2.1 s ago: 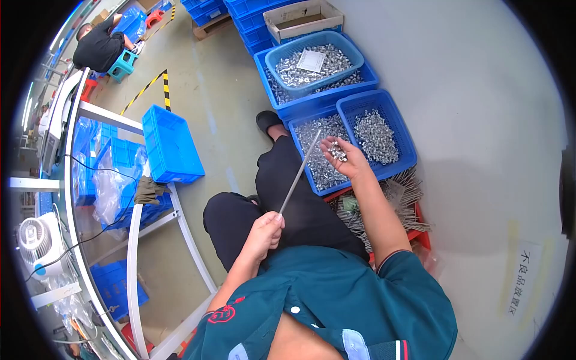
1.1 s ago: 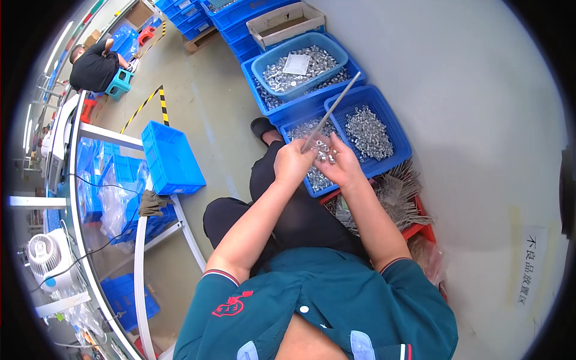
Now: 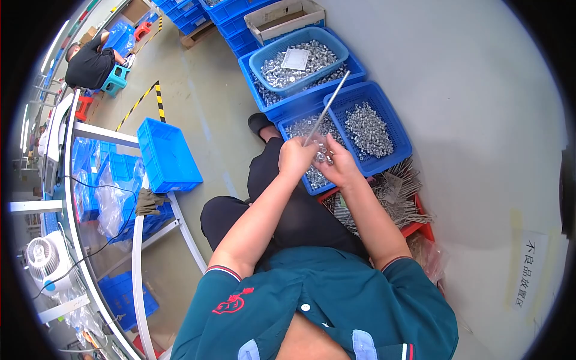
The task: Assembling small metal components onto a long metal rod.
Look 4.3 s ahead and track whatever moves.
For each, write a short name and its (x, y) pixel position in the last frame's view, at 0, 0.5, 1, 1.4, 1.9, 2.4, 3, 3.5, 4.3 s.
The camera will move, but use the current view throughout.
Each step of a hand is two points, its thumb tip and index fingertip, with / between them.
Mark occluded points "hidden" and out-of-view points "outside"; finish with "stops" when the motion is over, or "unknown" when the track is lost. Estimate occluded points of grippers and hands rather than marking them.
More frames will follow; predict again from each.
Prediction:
long metal rod: (324, 112) (309, 111) (308, 109) (306, 109) (303, 108) (305, 108) (315, 111) (310, 110) (298, 111)
left hand: (317, 146)/(311, 149) (313, 145)/(310, 147) (311, 148)/(308, 151) (309, 149)/(308, 152) (308, 148)/(305, 151) (310, 148)/(306, 150) (312, 149)/(312, 153) (310, 149)/(308, 152) (298, 149)/(300, 155)
right hand: (331, 135)/(313, 136) (328, 145)/(319, 142) (324, 150)/(326, 151) (328, 145)/(323, 150) (327, 146)/(324, 143) (327, 145)/(324, 143) (325, 143)/(321, 143) (322, 150)/(319, 139) (305, 151)/(301, 149)

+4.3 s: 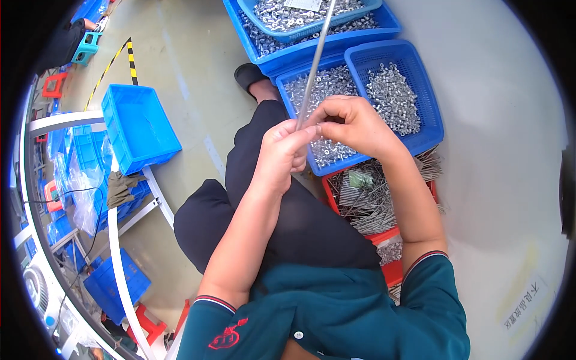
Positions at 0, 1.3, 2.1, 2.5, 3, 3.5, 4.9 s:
long metal rod: (314, 68) (277, 57) (266, 58) (270, 57) (270, 54) hidden (266, 64)
left hand: (311, 127)/(314, 136) (271, 117)/(297, 132) (261, 119)/(292, 132) (266, 118)/(294, 132) (276, 121)/(294, 134) unknown
right hand: (321, 129)/(315, 125) (388, 200)/(389, 193) (309, 123)/(305, 112) (335, 123)/(337, 111) (331, 116)/(335, 114) (338, 124)/(338, 125) (315, 139)/(320, 135)

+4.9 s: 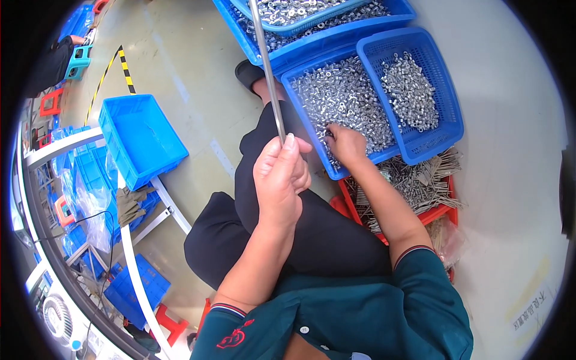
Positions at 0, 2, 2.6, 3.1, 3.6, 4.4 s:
right hand: (328, 138)/(333, 133) (319, 123)/(314, 118) (320, 126)/(319, 127) (321, 132)/(321, 131) (342, 138)/(340, 139) (368, 166)/(369, 177)

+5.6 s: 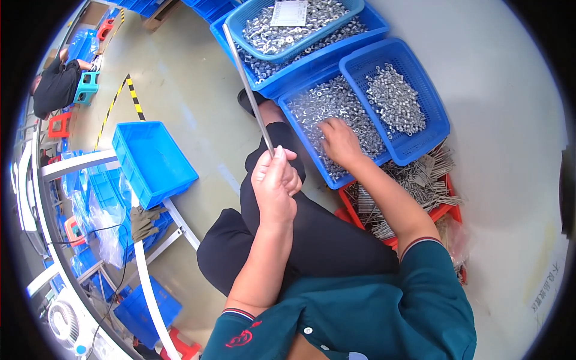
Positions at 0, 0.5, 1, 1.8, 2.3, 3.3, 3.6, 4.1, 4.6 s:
long metal rod: (250, 95) (255, 95) (259, 94) (267, 94) (265, 94) (260, 94) stops
right hand: (327, 139)/(321, 126) (302, 120)/(296, 112) (336, 125)/(339, 123) (346, 138)/(335, 117) (346, 150)/(331, 123) (423, 232)/(420, 227) (418, 230)/(420, 224) (341, 135)/(345, 129) (342, 137)/(344, 134)

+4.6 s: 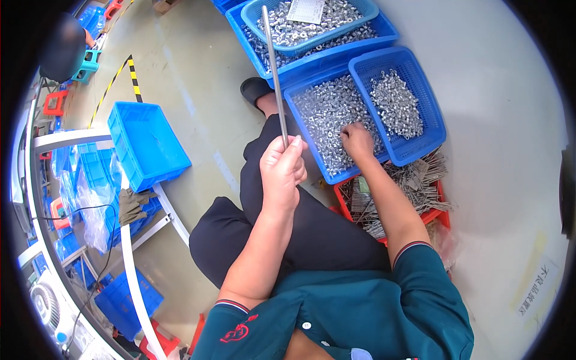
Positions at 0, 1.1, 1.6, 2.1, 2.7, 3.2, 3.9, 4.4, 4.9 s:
right hand: (343, 135)/(345, 133) (422, 255)/(424, 254) (347, 136)/(346, 129) (343, 132)/(342, 133) (355, 129)/(351, 130) (350, 119)/(356, 120) (346, 148)/(344, 145) (344, 125)/(339, 117) (349, 135)/(352, 129)

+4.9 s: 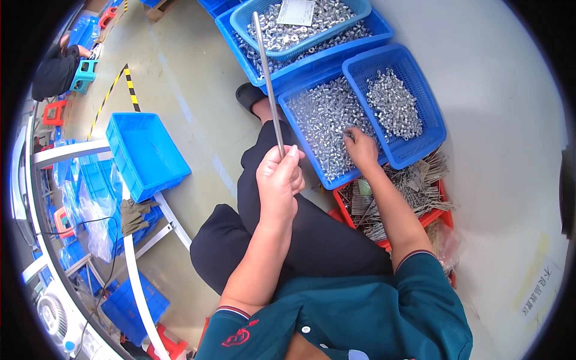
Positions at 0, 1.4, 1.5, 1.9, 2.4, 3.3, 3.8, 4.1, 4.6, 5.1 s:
small metal nut: hidden hidden hidden hidden (328, 112) (357, 154) (393, 202) (431, 252) hidden hidden
right hand: (346, 137)/(348, 131) (344, 140)/(348, 135) (343, 131)/(346, 125) (326, 115)/(324, 114) (325, 115)/(325, 114) (364, 152)/(363, 149) (398, 197)/(398, 193) (436, 247)/(435, 242) (427, 256)/(430, 253) (359, 176)/(361, 161)

